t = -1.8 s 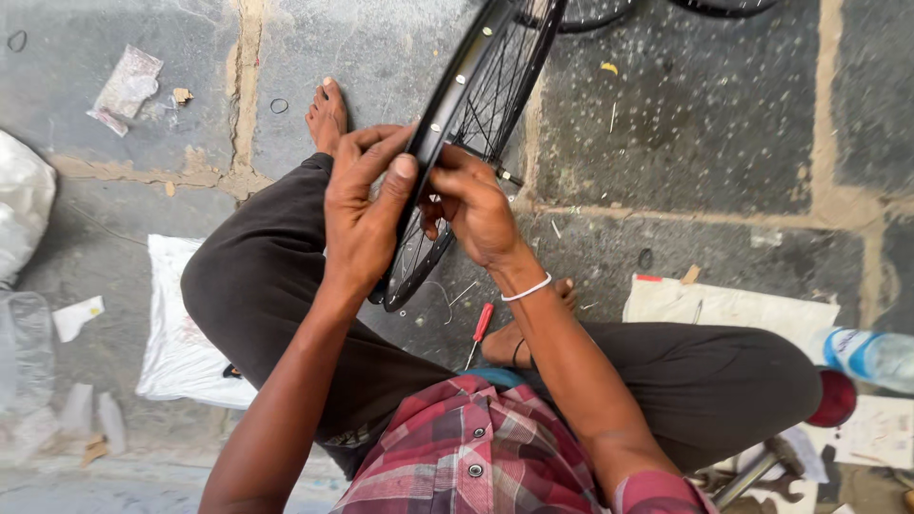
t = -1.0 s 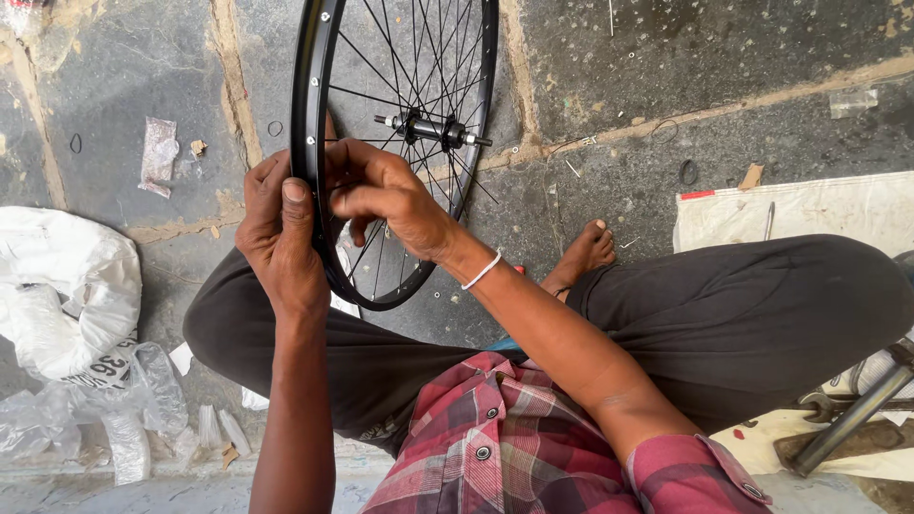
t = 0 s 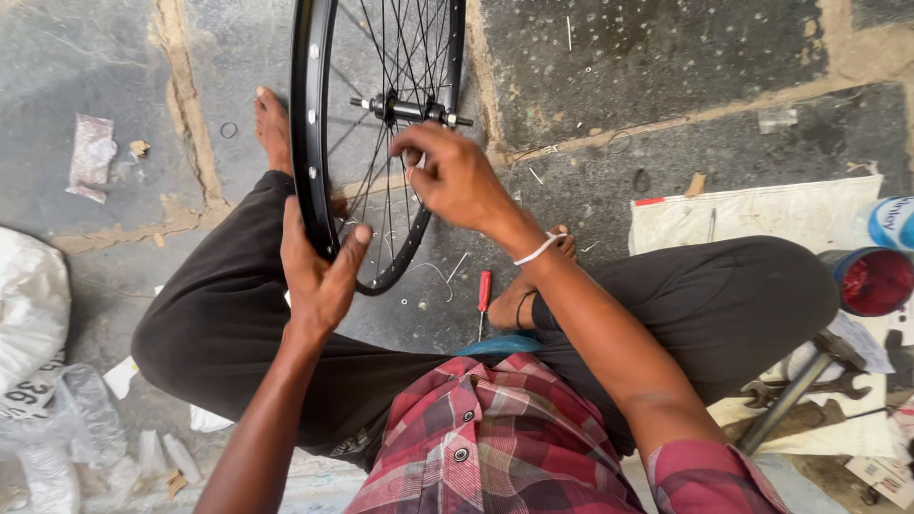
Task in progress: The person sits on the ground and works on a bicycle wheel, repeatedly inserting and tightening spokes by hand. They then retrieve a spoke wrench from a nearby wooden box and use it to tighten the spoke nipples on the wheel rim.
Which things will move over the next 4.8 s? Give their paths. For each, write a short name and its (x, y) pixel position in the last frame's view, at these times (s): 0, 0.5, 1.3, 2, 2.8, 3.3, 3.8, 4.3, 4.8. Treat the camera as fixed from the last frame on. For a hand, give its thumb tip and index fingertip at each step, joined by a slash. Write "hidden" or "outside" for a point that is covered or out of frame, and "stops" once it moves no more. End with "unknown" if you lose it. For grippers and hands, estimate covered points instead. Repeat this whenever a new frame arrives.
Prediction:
black spoked bicycle wheel: (383, 111) (388, 91) (375, 73) (372, 72) (373, 71) (344, 104) (350, 126) (390, 130) (400, 132)
left hand: (366, 223)/(325, 193) (404, 151)/(369, 133) (417, 162)/(382, 156) (425, 168)/(391, 152) (429, 167)/(401, 140) (422, 156)/(385, 122) (393, 135)/(390, 153) (319, 174)/(312, 137) (305, 188)/(301, 155)
right hand: (411, 164)/(395, 146) (412, 156)/(407, 106) (566, 171)/(571, 171) (553, 174)/(564, 176) (538, 100)/(533, 104) (372, 131)/(346, 81) (402, 86)/(398, 60) (353, 172)/(322, 164) (325, 171)/(312, 204)

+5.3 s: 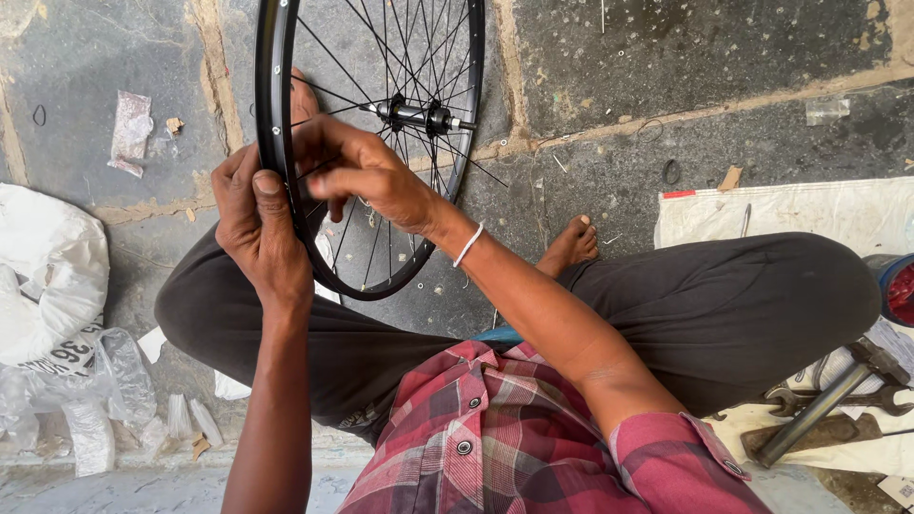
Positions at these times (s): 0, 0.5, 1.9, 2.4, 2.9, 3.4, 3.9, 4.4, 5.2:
black spoked bicycle wheel: (378, 117) (381, 92) (396, 61) (408, 56) (394, 48) (394, 26) (380, 32) (348, 59) (392, 110)
left hand: (269, 174)/(272, 144) (258, 101)/(281, 112) (431, 153)/(388, 113) (438, 154)/(414, 109) (442, 116)/(391, 102) (437, 127)/(404, 128) (436, 123)/(401, 118) (419, 109)/(389, 99) (342, 111)/(351, 82)
right hand: (325, 189)/(302, 163) (449, 121)/(471, 95) (438, 132)/(426, 115) (457, 114)/(459, 105) (609, 101)/(615, 93) (602, 127)/(613, 127) outside (375, 99)/(380, 88) (376, 103)/(356, 111)

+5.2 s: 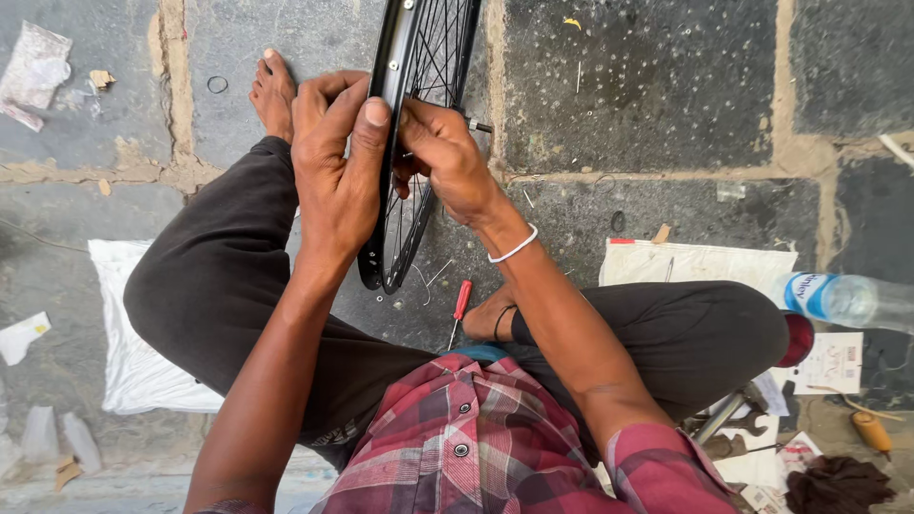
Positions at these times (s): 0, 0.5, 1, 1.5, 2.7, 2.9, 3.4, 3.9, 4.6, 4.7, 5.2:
black spoked bicycle wheel: (421, 121) (437, 123) (434, 135) (430, 149) (420, 87) (422, 61) (423, 21) (398, 44) (392, 81) (390, 77) (388, 97)
left hand: (385, 112)/(387, 86) (384, 131)/(386, 103) (389, 105)/(404, 79) (419, 140)/(428, 106) (450, 151)/(414, 106) (456, 149)/(416, 106) (455, 128)/(413, 103) (466, 127)/(429, 80) (480, 139)/(451, 100) (480, 130)/(448, 106) (332, 130)/(322, 79)
right hand: (405, 112)/(374, 115) (404, 146)/(385, 134) (431, 140)/(424, 172) (445, 154)/(435, 167) (475, 115)/(475, 103) (553, 132)/(554, 126) (544, 171)/(544, 174) (528, 48)/(527, 50) (457, 109)/(459, 97) (464, 106)/(472, 76) (386, 149)/(355, 122)

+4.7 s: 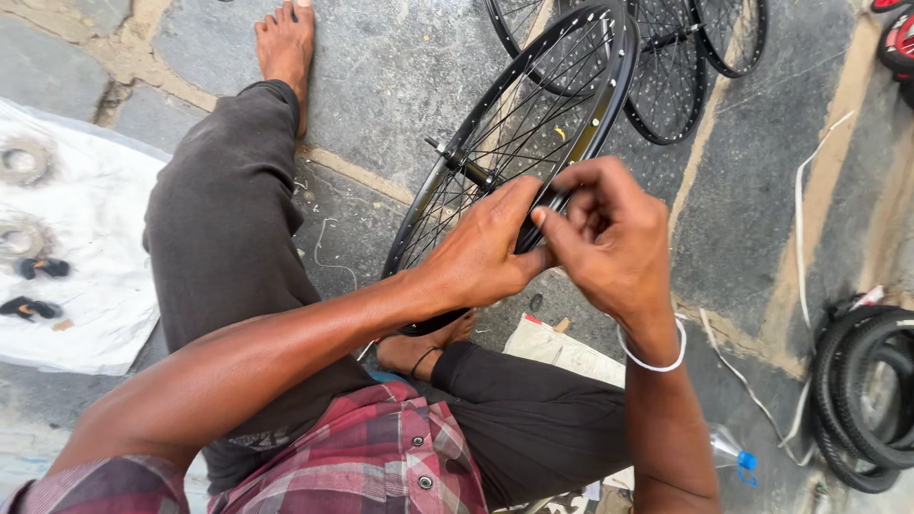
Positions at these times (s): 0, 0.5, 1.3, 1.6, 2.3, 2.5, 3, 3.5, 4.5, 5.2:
black spoked bicycle wheel: (503, 164) (499, 181) (506, 204) (497, 206) (508, 178) (538, 189) (524, 185) (537, 151) (519, 178) (536, 173)
left hand: (557, 244)/(536, 210) (457, 191)/(465, 145) (429, 208)/(432, 164) (424, 215)/(423, 170) (517, 237)/(496, 192) (520, 243)/(500, 198) (527, 233)/(500, 200) (538, 246)/(502, 226) (569, 255)/(544, 227) (560, 194)/(560, 153)
right hand: (553, 219)/(569, 201) (469, 217)/(449, 179) (434, 245)/(424, 205) (425, 238)/(411, 210) (470, 234)/(466, 221) (486, 238)/(483, 209) (534, 229)/(539, 226) (499, 277)/(504, 280) (564, 238)/(564, 226) (546, 212)/(529, 183)

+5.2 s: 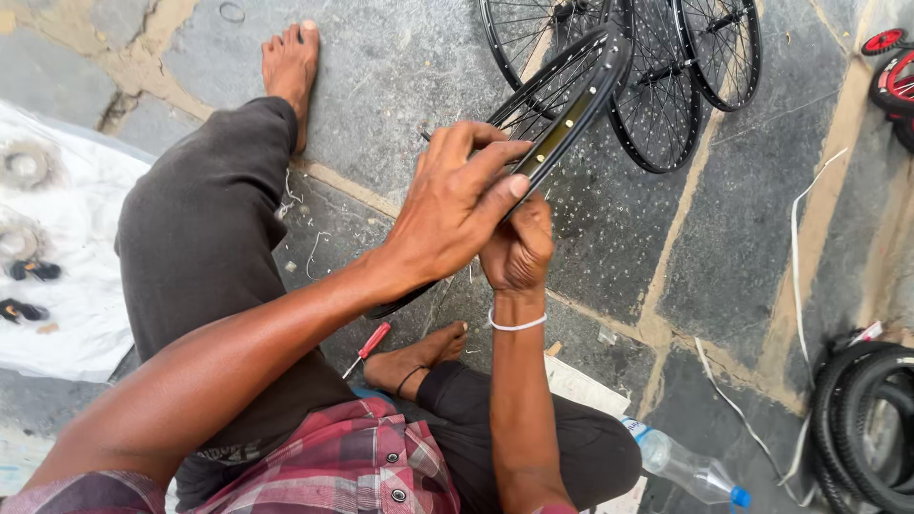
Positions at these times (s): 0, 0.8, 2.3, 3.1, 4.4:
left hand: (519, 181)/(521, 143) (498, 180)/(506, 143) (511, 235)/(485, 202) (520, 233)/(507, 209) (492, 183)/(502, 143)
right hand: (510, 205)/(495, 177) (489, 195)/(472, 164) (484, 271)/(488, 277) (522, 218)/(527, 170) (474, 207)/(476, 168)

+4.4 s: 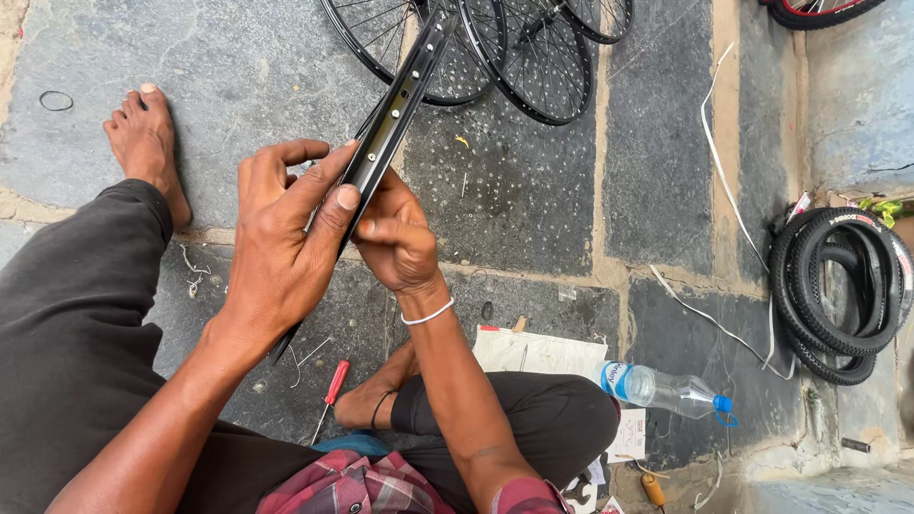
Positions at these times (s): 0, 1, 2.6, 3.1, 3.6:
black spoked bicycle wheel: (368, 160) (361, 200) (348, 190) (427, 156) (474, 164)
left hand: (355, 193)/(352, 144) (355, 183)/(347, 164) (288, 234)/(289, 235) (340, 160)/(346, 162) (397, 178)/(397, 180)
right hand: (366, 215)/(355, 173) (395, 231)/(396, 232) (534, 443)/(547, 461) (588, 434)/(598, 443) unknown

